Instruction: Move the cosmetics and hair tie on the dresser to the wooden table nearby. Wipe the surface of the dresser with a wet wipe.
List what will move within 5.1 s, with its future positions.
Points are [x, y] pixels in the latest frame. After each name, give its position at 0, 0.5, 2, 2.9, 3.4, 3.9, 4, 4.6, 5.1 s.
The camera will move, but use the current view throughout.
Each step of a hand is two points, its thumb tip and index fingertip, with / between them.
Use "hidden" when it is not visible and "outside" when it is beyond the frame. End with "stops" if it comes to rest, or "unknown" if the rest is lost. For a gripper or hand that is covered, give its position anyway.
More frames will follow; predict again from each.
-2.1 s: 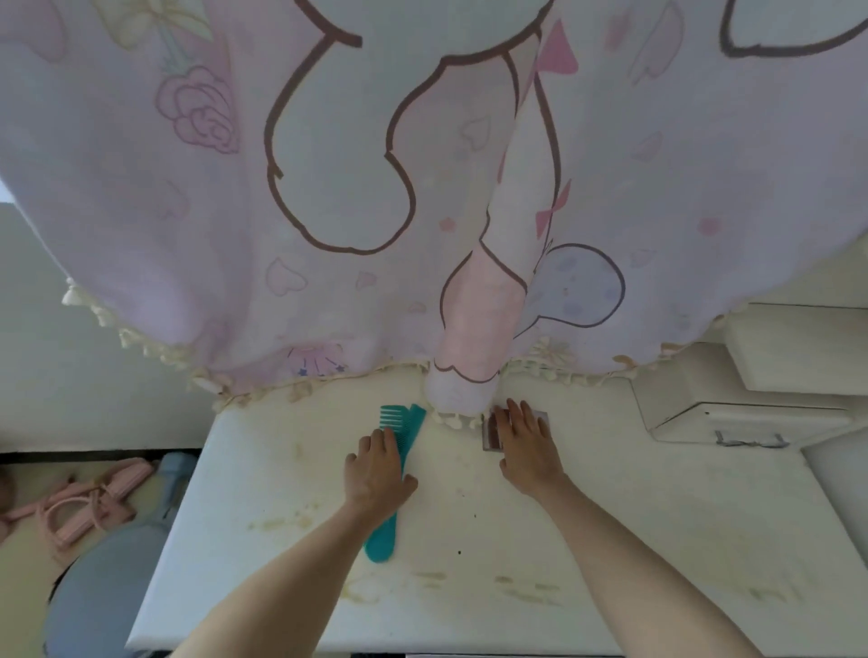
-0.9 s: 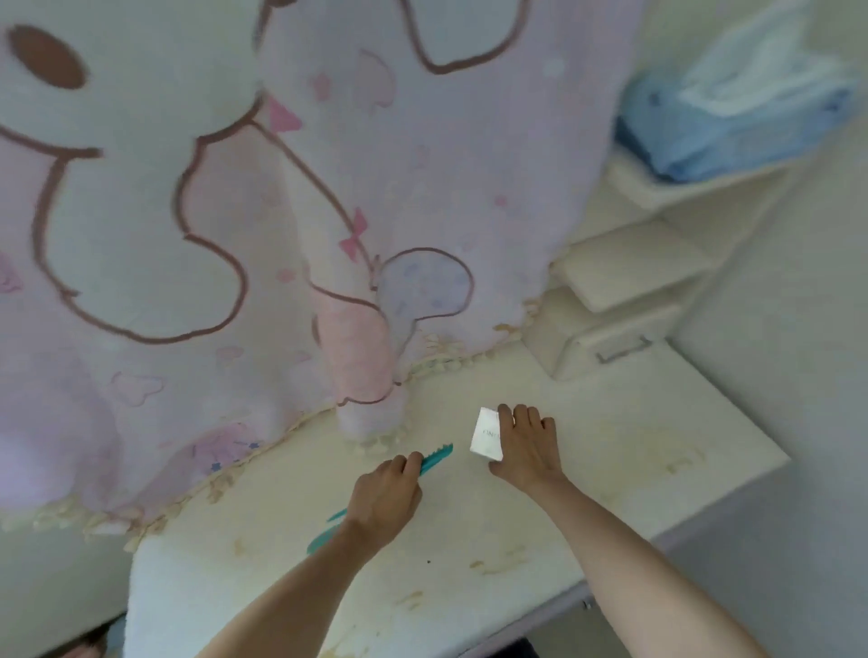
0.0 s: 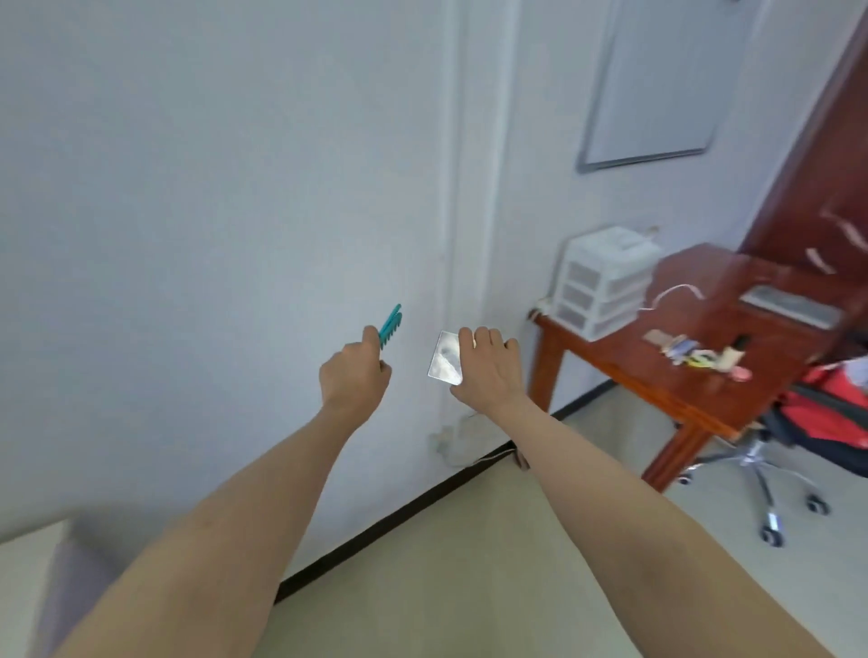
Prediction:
teal combs: [369, 355] [613, 275] [704, 267] [695, 249] [695, 249] [695, 249] [695, 249] hidden hidden
silver makeup compact: [461, 361] [673, 331] [735, 385] [727, 364] [727, 364] hidden hidden hidden hidden
left hand: [370, 358]/[365, 345] [591, 300]/[591, 291] [662, 384]/[672, 376] [673, 364]/[683, 355] [720, 276]/[721, 269] [632, 199]/[626, 176] [594, 198]/[585, 175] [283, 243]/[241, 203] outside
right hand: [466, 409]/[474, 363] [657, 351]/[683, 318] [710, 390]/[736, 380] [728, 362]/[737, 367] [756, 278]/[771, 267] [661, 202]/[663, 178] [624, 199]/[621, 175] [309, 218]/[282, 179] outside

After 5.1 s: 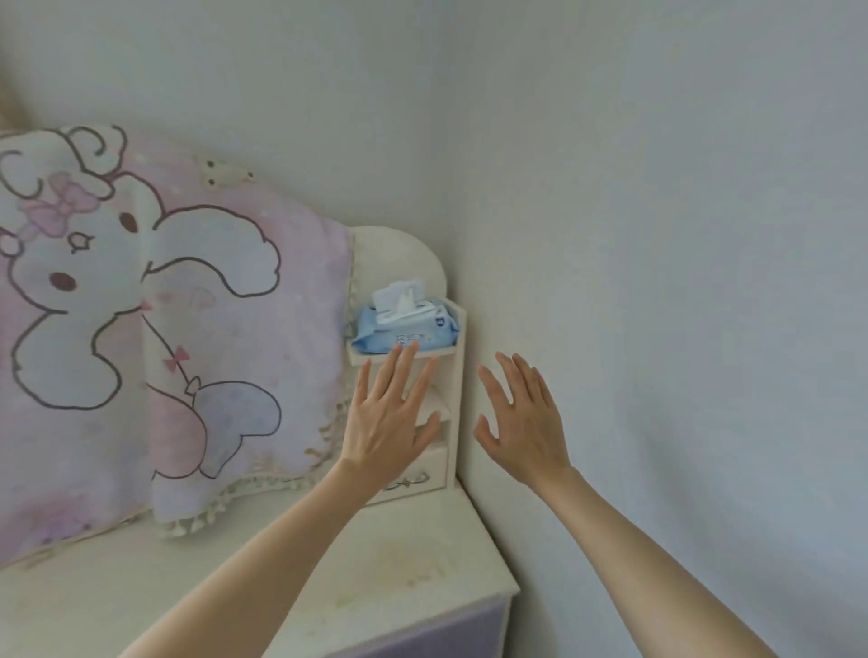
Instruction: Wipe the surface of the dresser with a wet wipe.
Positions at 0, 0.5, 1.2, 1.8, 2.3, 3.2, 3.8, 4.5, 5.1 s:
white wet wipe: [406, 303] [406, 303] [399, 324] [403, 317] [411, 420] [428, 502] [429, 576] [406, 579] [343, 615]
left hand: [436, 412]/[427, 365] [396, 341]/[385, 314] [388, 328]/[386, 330] [389, 326]/[386, 322] [386, 408]/[384, 404] [414, 502]/[415, 514] [417, 591]/[413, 567] [317, 604]/[300, 607] outside
right hand: [483, 417]/[483, 375] [408, 335]/[408, 314] [415, 333]/[407, 323] [426, 293]/[416, 299] [412, 408]/[408, 411] [442, 494]/[439, 518] [442, 571]/[436, 562] [410, 595]/[391, 585] [355, 632]/[331, 633]

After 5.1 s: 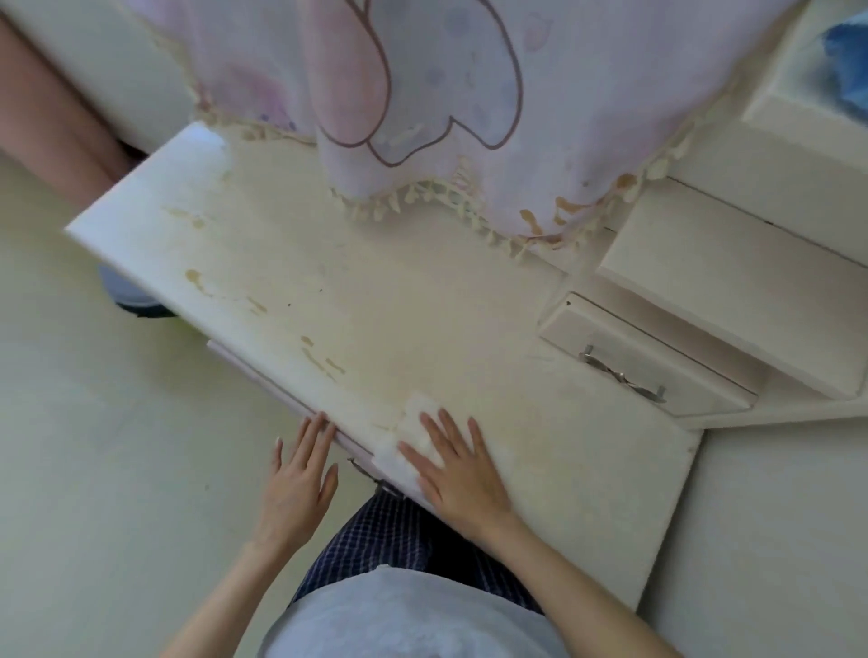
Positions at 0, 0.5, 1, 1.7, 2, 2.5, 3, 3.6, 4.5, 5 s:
white wet wipe: [423, 445] [478, 443] [387, 397] [328, 329] [292, 280] [218, 271] [295, 271] [220, 260] [250, 210] [165, 190]
left hand: [337, 455]/[327, 423] [332, 464]/[324, 427] [279, 412]/[277, 380] [239, 370]/[243, 336] [261, 361]/[237, 336] [269, 362]/[238, 337] [235, 352]/[203, 328] [115, 250]/[112, 233] [120, 249]/[130, 225] [112, 242]/[129, 228]
right hand: [420, 472]/[407, 441] [448, 464]/[437, 434] [363, 419]/[355, 388] [321, 346]/[309, 322] [286, 297]/[278, 275] [199, 290]/[189, 277] [278, 289]/[273, 272] [193, 261]/[198, 243] [227, 213]/[250, 197] [138, 188]/[151, 170]

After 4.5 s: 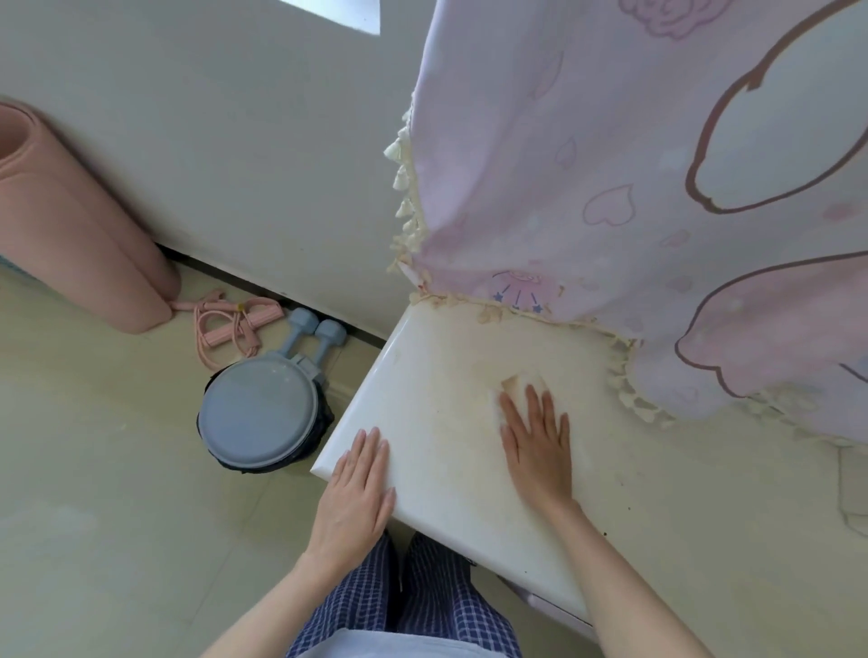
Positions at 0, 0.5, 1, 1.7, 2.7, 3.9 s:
white wet wipe: [529, 418] [413, 395] [476, 409] [442, 468] [210, 508] [33, 569]
left hand: [388, 483]/[377, 442] [383, 479]/[375, 445] [375, 488]/[369, 462] [337, 480]/[362, 461] [102, 515]/[143, 470] outside
right hand: [509, 427]/[509, 393] [390, 401]/[385, 369] [469, 420]/[460, 395] [424, 467]/[464, 446] [228, 526]/[220, 495] [28, 585]/[34, 579]

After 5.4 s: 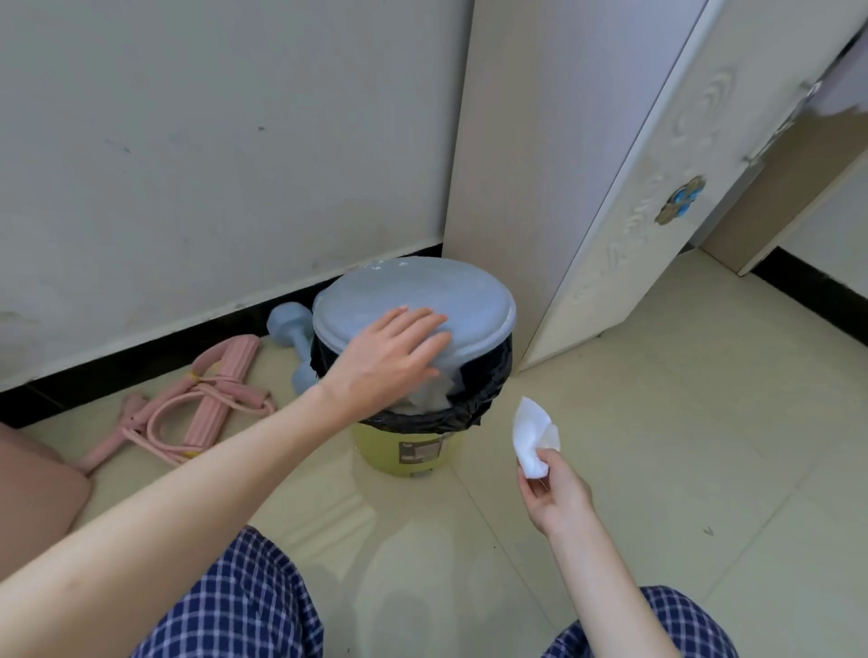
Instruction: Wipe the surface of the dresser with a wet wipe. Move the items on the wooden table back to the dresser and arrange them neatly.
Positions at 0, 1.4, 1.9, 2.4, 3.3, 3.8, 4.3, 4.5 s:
round gray trash bin lid: [414, 309] [408, 335] stops
left hand: [433, 368]/[434, 336] [393, 400]/[416, 336] unknown
right hand: [527, 455]/[530, 454] [511, 422]/[527, 362] unknown

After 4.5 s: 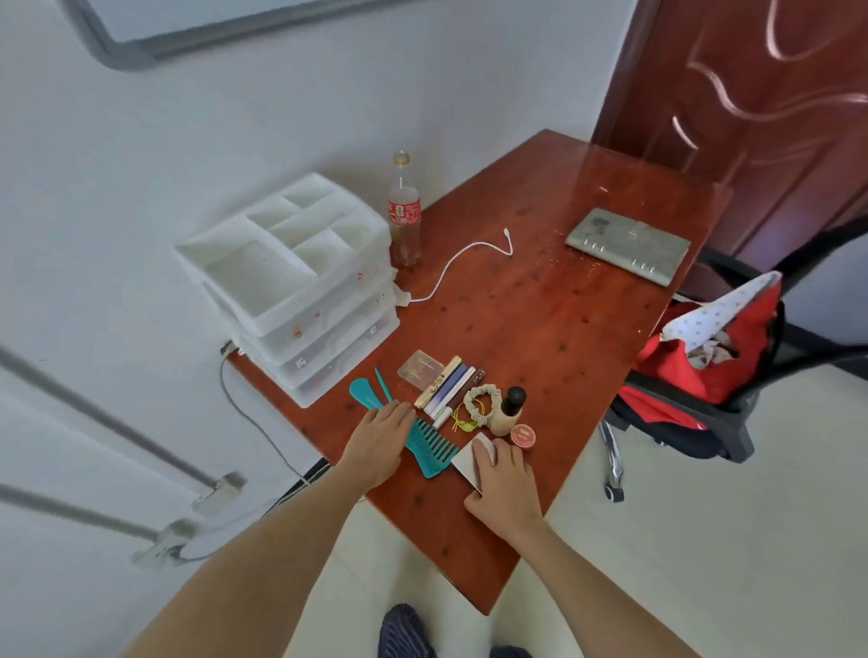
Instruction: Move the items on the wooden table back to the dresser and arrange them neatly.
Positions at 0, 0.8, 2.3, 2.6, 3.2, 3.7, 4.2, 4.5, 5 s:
teal combs: [403, 427] [382, 428] hidden hidden hidden hidden hidden hidden hidden
left hand: [397, 438]/[416, 402] [387, 426]/[383, 421] unknown

